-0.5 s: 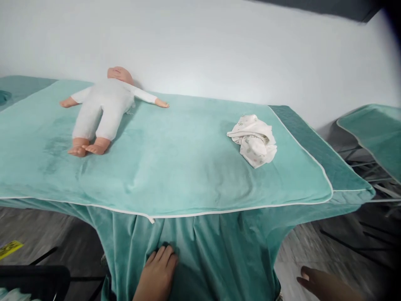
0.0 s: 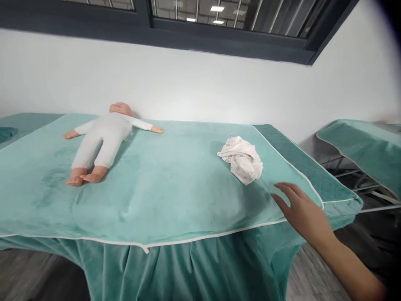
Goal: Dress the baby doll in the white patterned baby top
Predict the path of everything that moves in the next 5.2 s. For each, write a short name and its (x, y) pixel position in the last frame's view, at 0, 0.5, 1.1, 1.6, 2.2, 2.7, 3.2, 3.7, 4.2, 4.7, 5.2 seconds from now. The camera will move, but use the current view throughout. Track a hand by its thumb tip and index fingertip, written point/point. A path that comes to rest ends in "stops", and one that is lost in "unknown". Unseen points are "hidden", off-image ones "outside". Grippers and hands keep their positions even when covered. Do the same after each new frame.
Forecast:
white patterned baby top: (242, 159) (242, 159) (242, 133) (201, 167) (147, 144) (136, 150) (153, 158) (173, 171) (169, 172) (178, 161) (181, 162)
white baby pants: hidden hidden (237, 169) (237, 169) (196, 153) (184, 163) (252, 165) (239, 169) (245, 174) stops
right hand: (274, 196)/(273, 187) (234, 140)/(237, 142) (236, 69)/(223, 79) (193, 206)/(182, 201) (166, 173)/(164, 156) (188, 162)/(191, 160) (268, 153)/(265, 149) (244, 170)/(241, 162) (196, 130)/(193, 126) (203, 110)/(192, 106) (229, 140)/(220, 137)

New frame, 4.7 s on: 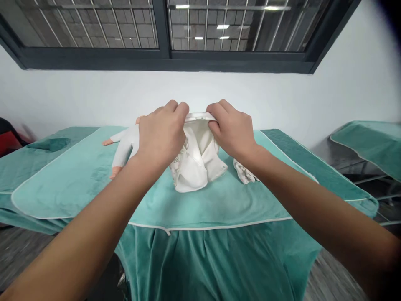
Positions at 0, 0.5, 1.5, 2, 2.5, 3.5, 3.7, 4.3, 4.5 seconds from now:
white patterned baby top: (197, 154) (197, 159) (196, 169) (195, 167) (195, 168) (199, 165) stops
white baby pants: (246, 171) (246, 171) (246, 171) (267, 171) (276, 173) stops
left hand: (179, 126)/(187, 120) (156, 144)/(162, 138) (192, 156)/(191, 153) (192, 153)/(191, 148) (190, 150)/(190, 148) (191, 148)/(192, 144) stops
right hand: (213, 119)/(206, 117) (234, 141)/(228, 139) (234, 151)/(236, 152) (250, 158)/(249, 158) (196, 155)/(197, 152) (227, 152)/(230, 147) (234, 158)/(239, 155) (237, 149)/(240, 147) (239, 151)/(240, 145)

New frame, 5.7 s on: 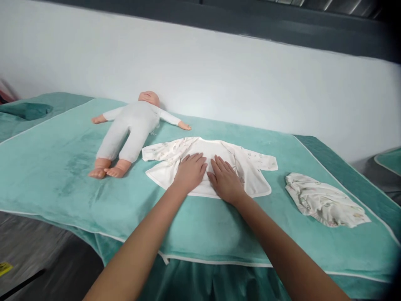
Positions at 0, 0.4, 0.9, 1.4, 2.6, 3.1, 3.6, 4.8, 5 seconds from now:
baby doll: (136, 121) (136, 121) (136, 121) (136, 121) (136, 121) (136, 121) (136, 121) (134, 114) (144, 103)
white patterned baby top: (210, 166) (210, 166) (210, 166) (208, 171) (208, 172) (207, 173) (206, 175) (211, 179) (211, 179)
left hand: (206, 165)/(207, 160) (193, 196)/(194, 195) (169, 183)/(167, 176) (178, 157)/(177, 158) (155, 170)/(151, 162) (146, 157)/(148, 145) (166, 161)/(166, 163) (117, 115)/(124, 114) (121, 101)/(129, 101)
right hand: (209, 174)/(211, 161) (232, 203)/(229, 195) (236, 199)/(234, 200) (190, 142)/(190, 142) (193, 150)/(191, 147) (192, 151)/(190, 150) (188, 155)/(185, 155) (142, 89)/(148, 97) (150, 70)/(156, 80)

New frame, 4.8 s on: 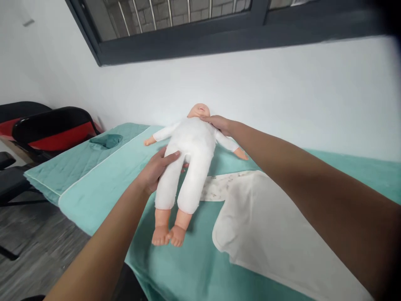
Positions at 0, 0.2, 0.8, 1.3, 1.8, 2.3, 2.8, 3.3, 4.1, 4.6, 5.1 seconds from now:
baby doll: (191, 144) (210, 137) (301, 212) (318, 227) (321, 230) (325, 233) (316, 230) (311, 227) (313, 215) (321, 213) (309, 223)
white patterned baby top: (273, 224) (273, 224) (273, 224) (273, 224) (244, 223) (241, 216) (240, 217) (240, 219) (240, 219) (248, 219) (333, 249)
left hand: (181, 151)/(183, 146) (202, 149)/(199, 139) unknown
right hand: (199, 117)/(201, 123) (215, 99)/(217, 107) (303, 164)/(297, 154) (261, 180)/(253, 169) (256, 179)/(253, 172) (261, 186)/(256, 182) (258, 187)/(253, 182) (254, 183)/(251, 181) (358, 199)/(347, 184) (353, 190)/(334, 171) (346, 215)/(322, 174)

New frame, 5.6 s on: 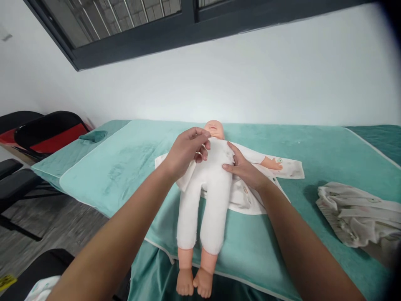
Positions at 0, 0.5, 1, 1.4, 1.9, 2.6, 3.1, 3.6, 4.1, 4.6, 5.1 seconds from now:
baby doll: (209, 170) (209, 169) (210, 169) (210, 171) (209, 170) (208, 170) (209, 169) (211, 166) (203, 161) (202, 160) (205, 169)
white patterned baby top: (240, 191) (238, 190) (233, 186) (235, 187) (210, 169) (208, 170) (236, 180) (242, 181) (238, 181) (246, 172) (220, 163)
left hand: (207, 136)/(205, 141) (204, 161)/(202, 151) (210, 147)/(214, 145) (222, 146)/(224, 143) (185, 189)/(184, 190) (183, 189)/(178, 182) (187, 175)/(188, 164) (243, 157)/(246, 141) (236, 147)/(244, 146) (241, 152)/(242, 141) (214, 135)/(216, 133)
right hand: (223, 165)/(228, 143) (223, 163)/(228, 143) (223, 164)/(227, 143) (224, 164)/(227, 142) (224, 164)/(228, 144) (224, 163)/(229, 144) (274, 150)/(273, 148) (289, 142)/(289, 140) (256, 159)/(261, 163) (280, 139)/(272, 147) (231, 179)/(220, 161)

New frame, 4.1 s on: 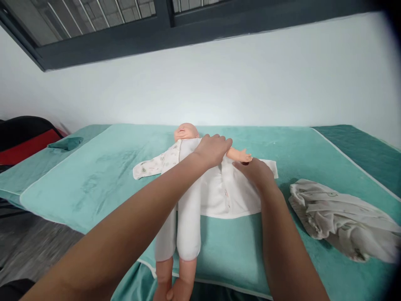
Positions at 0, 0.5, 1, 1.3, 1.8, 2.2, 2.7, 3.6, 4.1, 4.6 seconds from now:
baby doll: (184, 167) (185, 166) (187, 175) (187, 175) (187, 175) (187, 175) (187, 175) (187, 175) (194, 159) (200, 151)
white patterned baby top: (219, 186) (222, 179) (197, 170) (192, 172) (189, 171) (192, 171) (187, 172) (187, 172) (192, 154) (199, 147)
left hand: (216, 152)/(224, 150) (222, 156)/(223, 145) (194, 140)/(196, 139) (191, 141)/(190, 137) (159, 167)/(156, 156) (144, 165)/(145, 156) (145, 177)/(148, 165) (162, 173)/(167, 171) (175, 149)/(185, 151) (178, 147)/(183, 148)
right hand: (237, 162)/(241, 166) (252, 144)/(247, 151) (207, 187)/(197, 168) (209, 170)/(204, 167) (222, 157)/(221, 166) (225, 160)/(225, 164) (205, 195)/(209, 186) (223, 174)/(228, 169) (214, 147)/(218, 145) (241, 146)/(246, 144)

